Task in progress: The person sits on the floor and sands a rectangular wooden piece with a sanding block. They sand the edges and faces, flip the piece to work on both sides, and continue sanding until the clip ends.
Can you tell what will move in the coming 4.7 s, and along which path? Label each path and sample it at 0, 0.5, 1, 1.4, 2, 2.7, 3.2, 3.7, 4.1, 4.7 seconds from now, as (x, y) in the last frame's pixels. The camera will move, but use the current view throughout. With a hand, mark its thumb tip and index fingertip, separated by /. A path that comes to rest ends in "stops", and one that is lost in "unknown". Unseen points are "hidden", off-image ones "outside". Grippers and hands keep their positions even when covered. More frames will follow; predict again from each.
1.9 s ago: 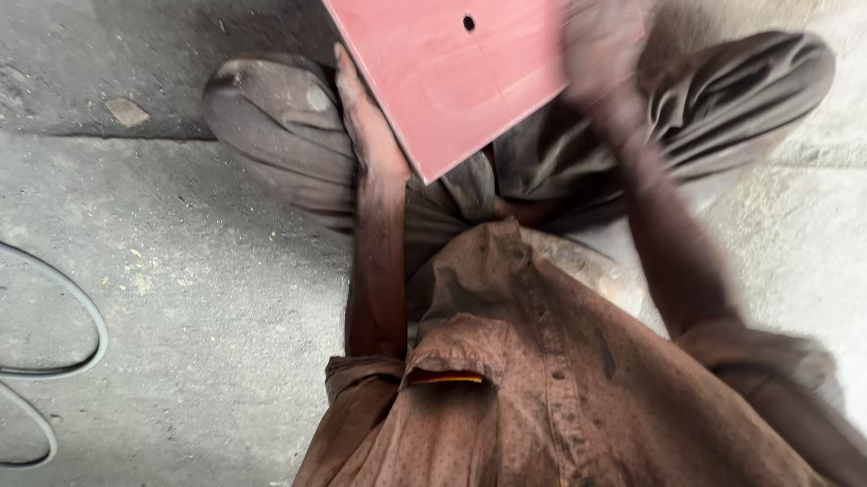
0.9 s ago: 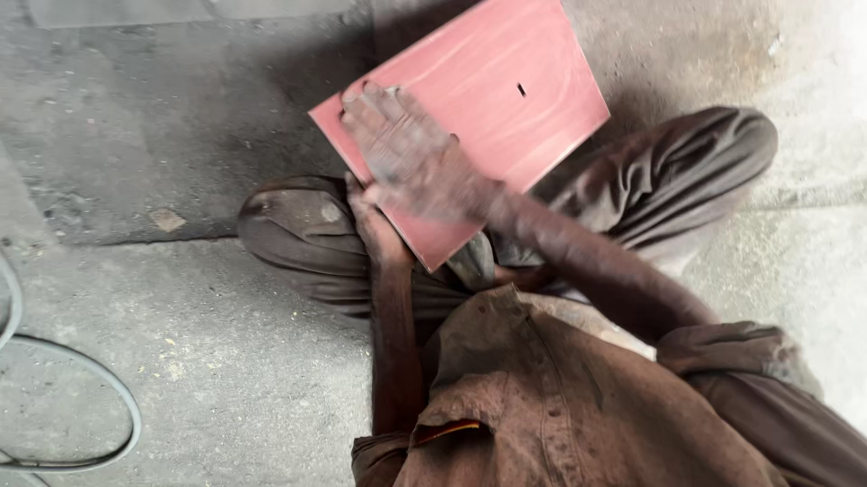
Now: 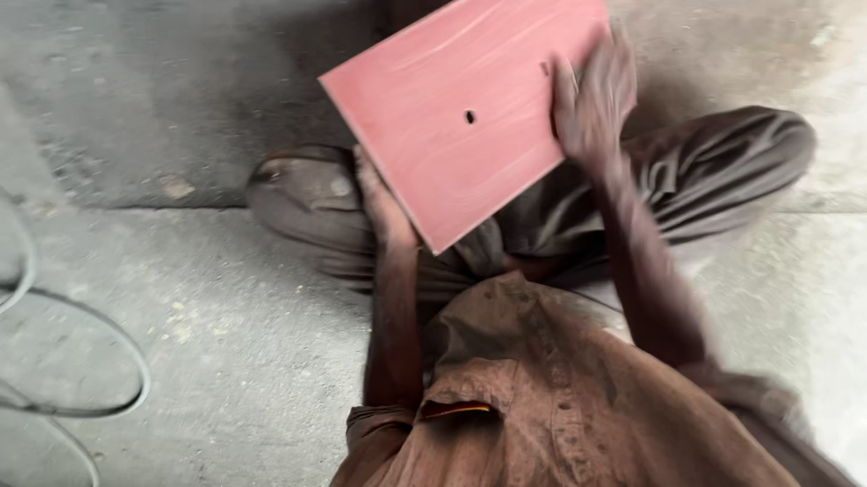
pink rectangular panel with two small holes: (471, 111) (501, 92) (499, 87) (505, 87) (474, 100) (480, 99) (476, 98) (472, 103) (470, 87) outside
folded sandpaper pad: (440, 203) (465, 232) (463, 225) (453, 233) hidden hidden hidden hidden hidden (644, 131)
left hand: (358, 162)/(382, 140) (392, 142)/(415, 123) (401, 137)/(395, 107) (396, 128)/(427, 108) (372, 137)/(416, 115) (364, 134)/(400, 111) (360, 134)/(394, 110) (358, 148)/(387, 117) (383, 120)/(388, 94) outside
right hand: (551, 55)/(602, 15) (420, 270)/(402, 192) (436, 266)/(417, 191) (420, 255)/(402, 180) (464, 87)/(487, 17) (537, 120)/(579, 69) (526, 50)/outside (558, 70)/(615, 39) (535, 218)/(515, 161) (640, 153)/(659, 98)

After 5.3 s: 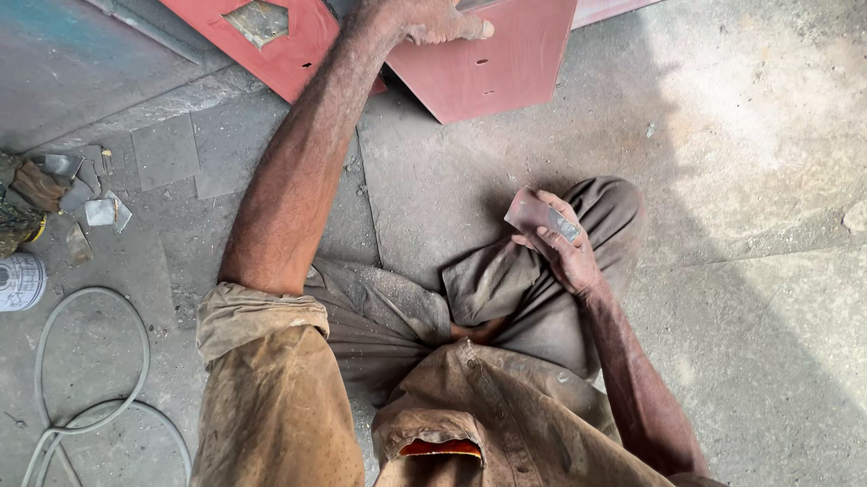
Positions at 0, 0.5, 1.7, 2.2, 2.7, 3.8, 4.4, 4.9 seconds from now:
pink rectangular panel with two small holes: (488, 41) (461, 9) (414, 56) stops
red panel with arrow-shaped cutout: (247, 16) (247, 16) hidden (116, 124) (26, 384) (402, 289) (504, 268) (458, 238)
folded sandpaper pad: (540, 219) (541, 216) (568, 209) (554, 207) (589, 162) (480, 232) (510, 242) (631, 215)
left hand: (486, 32)/(444, 35) outside unknown
right hand: (541, 230)/(541, 195) (546, 227)/(544, 194) (578, 212)/(577, 183) (566, 209)/(564, 181) (585, 174)/(600, 125) (505, 221)/(468, 184) (559, 226)/(547, 180) (645, 164)/(666, 112)

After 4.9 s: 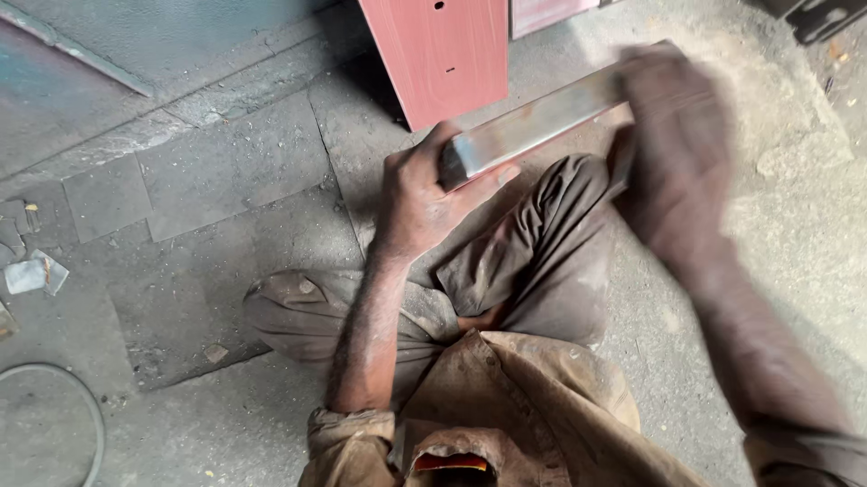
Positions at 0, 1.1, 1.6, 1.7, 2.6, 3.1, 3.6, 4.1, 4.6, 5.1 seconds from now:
red panel with arrow-shaped cutout: (555, 115) (519, 85) (496, 106) (527, 107) (562, 114) (553, 98) (542, 95) (559, 86) (529, 110) (521, 101)
folded sandpaper pad: (623, 156) (423, 106) (588, 129) (576, 150) hidden hidden hidden (445, 125) (599, 150) (514, 220)
left hand: (510, 172)/(482, 152) (448, 133)/(435, 97) (462, 139)/(438, 116) (479, 154)/(454, 128) (509, 169)/(481, 144) (502, 165)/(474, 142) (505, 145)/(475, 118) (494, 146)/(466, 122) (482, 156)/(452, 131) (471, 169)/(451, 141)
right hand: (628, 108)/(638, 62) (436, 199)/(442, 109) (569, 108)/(573, 30) (538, 130)/(544, 65) (581, 148)/(563, 110) (551, 157)/(554, 108) (521, 159)/(576, 63) (456, 210)/(468, 127) (567, 128)/(574, 66) (500, 187)/(506, 126)

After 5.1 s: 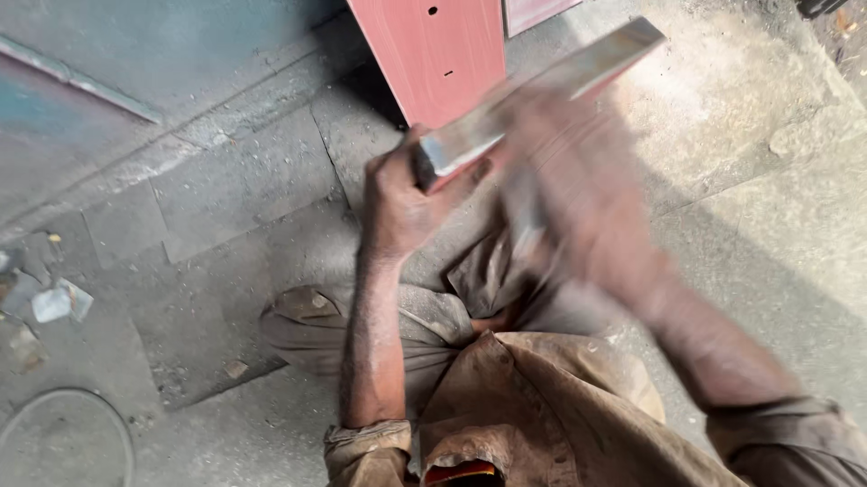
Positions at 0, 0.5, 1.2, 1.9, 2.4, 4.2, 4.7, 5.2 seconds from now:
red panel with arrow-shaped cutout: (522, 97) (479, 131) (545, 96) (469, 119) (408, 147) (527, 136) stops
folded sandpaper pad: (523, 216) (514, 225) (502, 237) (498, 151) (494, 94) hidden hidden hidden
left hand: (477, 169)/(454, 143) (428, 175)/(405, 156) (477, 179)/(456, 149) (420, 159)/(394, 134) (353, 195)/(314, 165) (355, 210)/(378, 207) (390, 193)/(409, 185) (400, 191)/(421, 185)
right hand: (506, 184)/(508, 123) (624, 97)/(617, 56) (481, 209)/(459, 145) (591, 80)/(570, 41) (465, 104)/(483, 36) (643, 72)/(656, 28) (458, 204)/(424, 179) (431, 226)/(404, 202)

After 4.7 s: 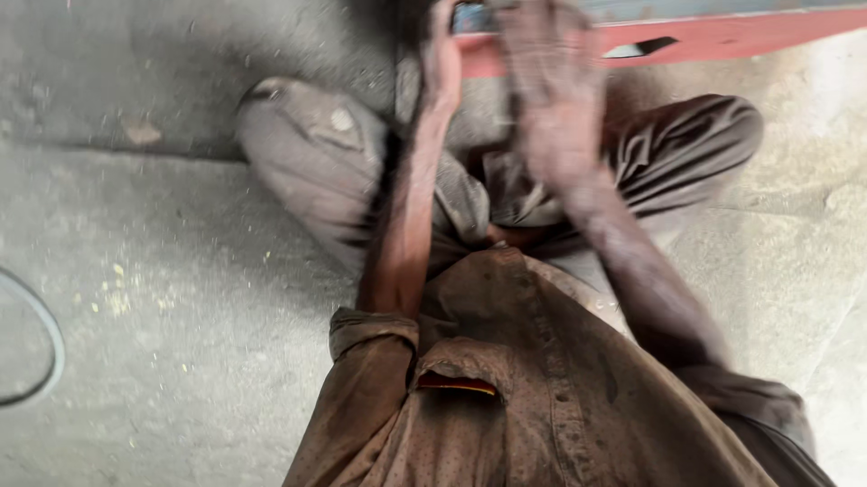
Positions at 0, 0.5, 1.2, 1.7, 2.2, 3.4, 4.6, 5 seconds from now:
red panel with arrow-shaped cutout: (677, 32) (681, 33) (663, 33) (671, 34) (665, 34) (670, 39) (661, 54) (649, 61)
left hand: outside (468, 1)/(495, 9) outside/(475, 5) outside/(439, 6) outside (615, 30)/(596, 8) (633, 74)/(601, 42) (630, 82)/(593, 50)
right hand: (556, 80)/(542, 15) (506, 88)/(493, 31) (661, 78)/(688, 7) (727, 78)/outside (693, 78)/outside (742, 62)/outside (788, 114)/(798, 87) (813, 120)/(813, 100)

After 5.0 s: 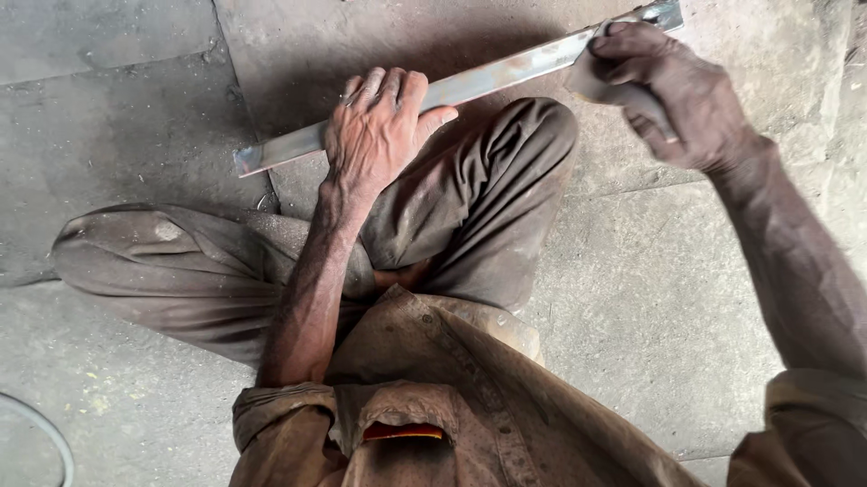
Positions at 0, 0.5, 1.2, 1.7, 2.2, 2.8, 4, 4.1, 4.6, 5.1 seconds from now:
red panel with arrow-shaped cutout: (467, 87) (467, 84) (464, 112) (468, 109) (463, 81) (459, 77) (472, 67) stops
folded sandpaper pad: (612, 84) (613, 75) (571, 32) hidden hidden hidden hidden hidden hidden hidden
left hand: (456, 110)/(415, 91) (452, 108)/(411, 91) (455, 140)/(422, 116) (462, 130)/(425, 114) (441, 105)/(405, 89) (440, 104)/(400, 91) (440, 91)/(401, 76) (439, 87)/(401, 70) (438, 89)/(402, 71) (445, 92)/(403, 76)
right hand: (635, 101)/(629, 82) (628, 90)/(628, 54) (542, 43)/(615, 27) (554, 12)/(615, 8) (637, 110)/(665, 64) (655, 36)/outside (707, 40)/outside (717, 31)/outside (679, 56)/(658, 43) (661, 51)/(660, 35)

